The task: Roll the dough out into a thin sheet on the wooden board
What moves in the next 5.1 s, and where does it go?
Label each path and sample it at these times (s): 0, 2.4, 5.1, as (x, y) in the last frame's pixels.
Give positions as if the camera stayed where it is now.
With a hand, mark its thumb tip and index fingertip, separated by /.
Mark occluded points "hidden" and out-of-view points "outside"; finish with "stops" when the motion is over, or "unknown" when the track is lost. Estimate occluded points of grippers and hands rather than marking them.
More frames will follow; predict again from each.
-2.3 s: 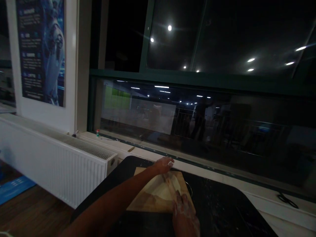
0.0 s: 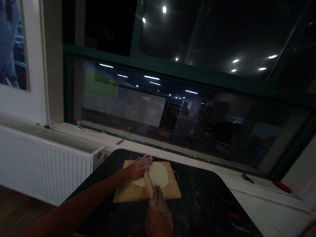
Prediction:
wooden rolling pin: (149, 184) (167, 172) (162, 176)
left hand: (148, 167)/(152, 161) (161, 161)/(163, 159) (164, 162)/(165, 162)
right hand: (158, 207)/(156, 188) (176, 177)/(174, 175) (169, 178)/(171, 173)

